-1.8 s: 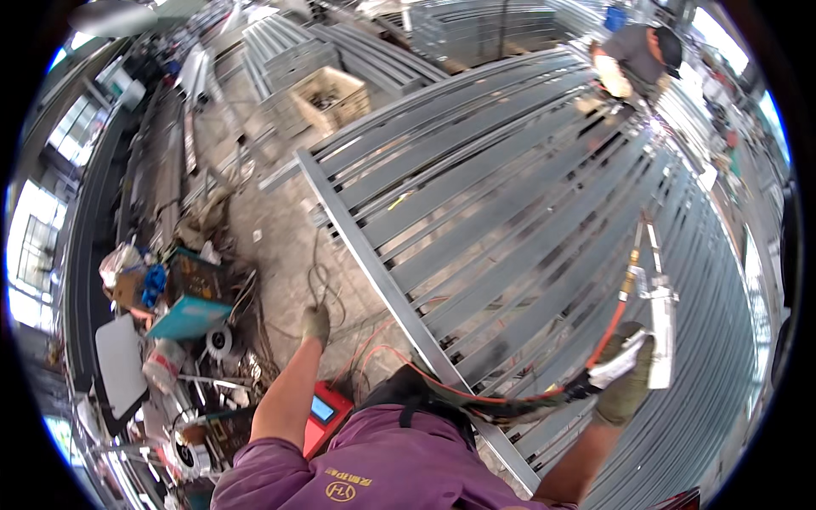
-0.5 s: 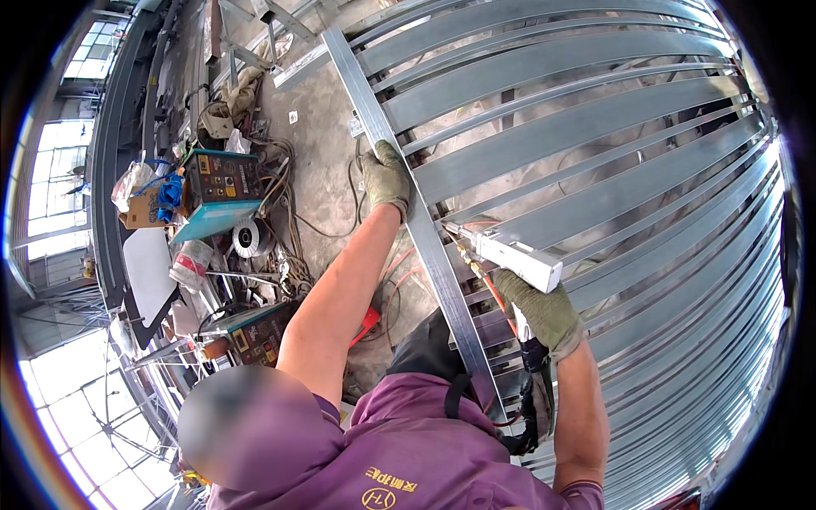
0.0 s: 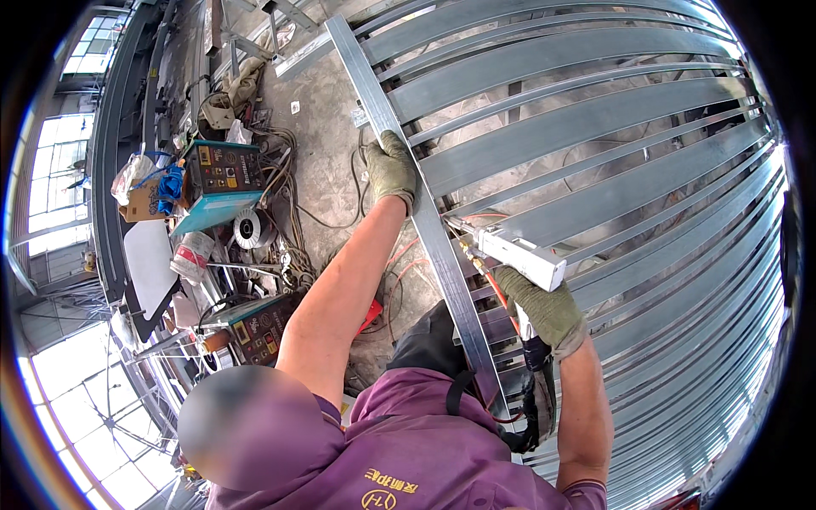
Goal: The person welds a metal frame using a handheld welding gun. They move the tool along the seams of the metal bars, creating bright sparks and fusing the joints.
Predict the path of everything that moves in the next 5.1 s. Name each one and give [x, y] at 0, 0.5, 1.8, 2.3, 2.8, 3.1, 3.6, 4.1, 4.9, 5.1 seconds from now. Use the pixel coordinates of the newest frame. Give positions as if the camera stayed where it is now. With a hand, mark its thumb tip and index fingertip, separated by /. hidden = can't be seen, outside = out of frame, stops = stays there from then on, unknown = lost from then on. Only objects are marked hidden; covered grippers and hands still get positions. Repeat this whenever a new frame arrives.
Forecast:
right hand: [501, 278]/[497, 261] [498, 278]/[496, 265] [498, 280]/[499, 263] [502, 281]/[502, 266] [510, 287]/[507, 275] [504, 287]/[505, 265] [504, 290]/[502, 271] stops

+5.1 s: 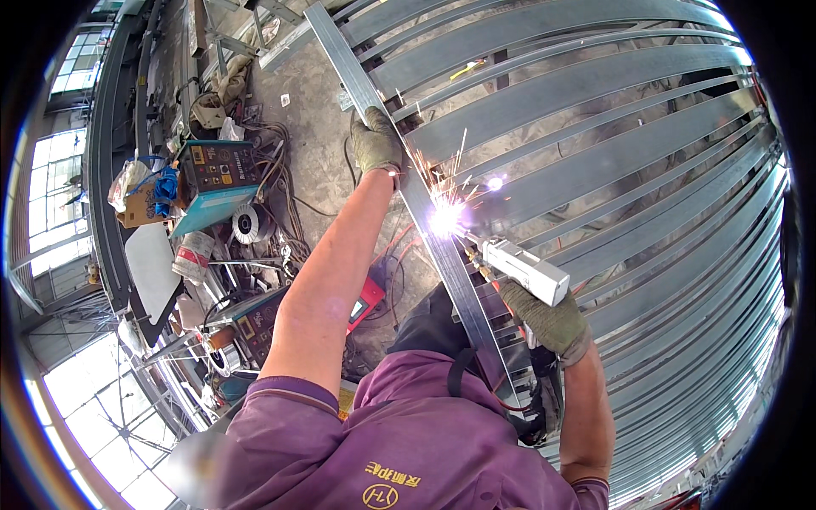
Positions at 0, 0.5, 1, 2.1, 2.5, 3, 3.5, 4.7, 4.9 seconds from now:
silver handheld laser welding gun: [519, 265] [521, 268] [522, 270] [526, 275] [528, 277] [529, 279] stops
left hand: [370, 107]/[370, 118] [374, 108]/[373, 121] [374, 108]/[370, 116] [378, 107]/[369, 107] [377, 107]/[368, 107] [378, 107]/[371, 107] [379, 107]/[375, 113] [411, 134]/[403, 146] [410, 134]/[400, 147]
right hand: [505, 294]/[504, 273] [506, 293]/[507, 274] [508, 295]/[506, 270] [512, 299]/[512, 285] [514, 300]/[513, 285] [516, 305]/[515, 282] [518, 303]/[516, 284] stops

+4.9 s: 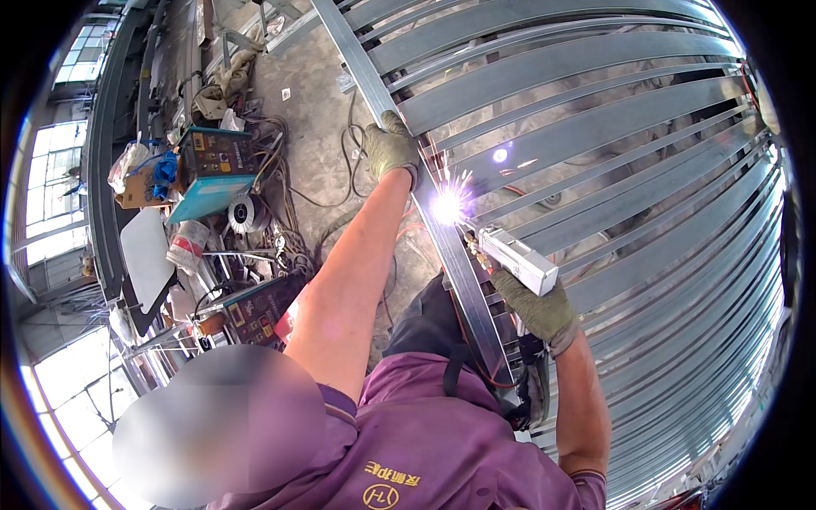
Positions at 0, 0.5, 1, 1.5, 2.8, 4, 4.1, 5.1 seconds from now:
left hand: [389, 113]/[380, 128] [375, 110]/[370, 128] [375, 106]/[368, 125] [374, 103]/[368, 122] [364, 96]/[359, 115] [370, 125]/[373, 143] stops

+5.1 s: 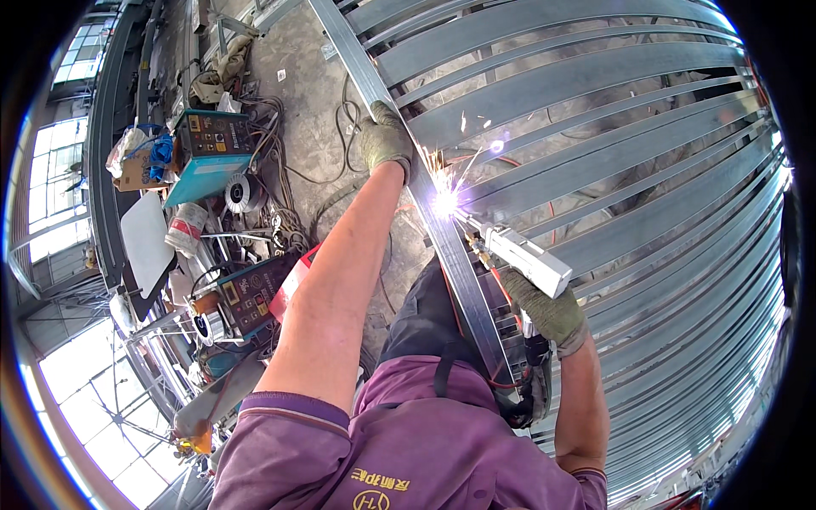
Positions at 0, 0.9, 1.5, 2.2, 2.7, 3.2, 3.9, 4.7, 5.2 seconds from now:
silver handheld laser welding gun: [522, 256] [519, 255] [518, 252] [513, 250] [511, 250] [508, 249] [506, 247] [500, 248] [500, 253]
left hand: [376, 103]/[379, 122] [368, 98]/[372, 115] [368, 95]/[367, 108] [362, 94]/[362, 103] [359, 89]/[358, 100] [355, 89]/[356, 101] [350, 85]/[350, 98] [342, 80]/[342, 100] [339, 74]/[340, 95]
right hand: [506, 285]/[507, 260] [503, 279]/[501, 262] [503, 282]/[500, 260] [499, 280]/[497, 258] [496, 278]/[494, 258] [493, 277]/[492, 252] [489, 277]/[488, 254] [484, 273]/[482, 255] [485, 280]/[483, 266]

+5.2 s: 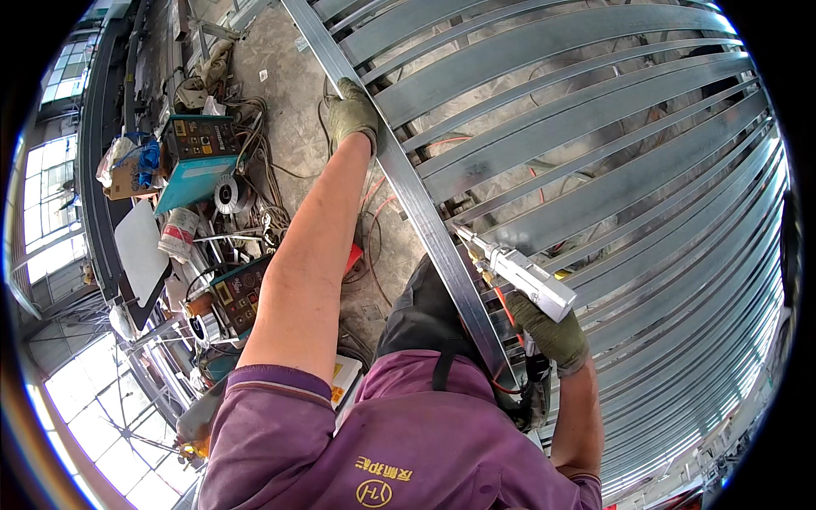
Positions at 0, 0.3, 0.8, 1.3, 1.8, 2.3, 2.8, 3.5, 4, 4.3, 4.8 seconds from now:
left hand: [344, 77]/[347, 99] [342, 78]/[342, 101] [343, 78]/[345, 101] [339, 79]/[340, 101] [336, 78]/[340, 103] [336, 76]/[337, 98] [331, 74]/[336, 95] [392, 152]/[396, 160] [387, 162]/[395, 168] stops
right hand: [512, 308]/[509, 291] [506, 307]/[505, 287] [505, 308]/[503, 285] [503, 305]/[501, 287] [503, 306]/[500, 291] [499, 313]/[499, 291] [501, 311]/[505, 293] [529, 293]/[524, 285] [521, 302]/[516, 287] [522, 305]/[517, 291] [522, 312]/[519, 294]

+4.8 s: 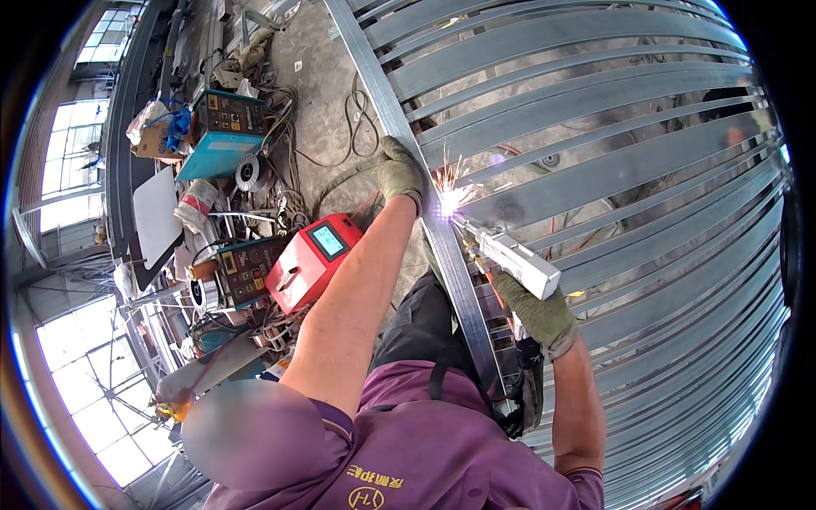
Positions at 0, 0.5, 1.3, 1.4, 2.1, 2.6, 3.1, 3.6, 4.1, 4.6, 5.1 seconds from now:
silver handheld laser welding gun: [514, 259] [516, 262] [516, 266] [517, 266] [517, 271] [518, 275] [519, 280] [520, 285] [522, 291] [522, 296] [522, 304]
right hand: [497, 286]/[497, 269] [497, 287]/[499, 267] [499, 287]/[499, 268] [498, 291]/[499, 270] [499, 297]/[501, 277] [501, 301]/[502, 277] [501, 304]/[503, 281] [504, 308]/[503, 289] [504, 313]/[506, 290] [506, 318]/[506, 296] [505, 323]/[505, 305]

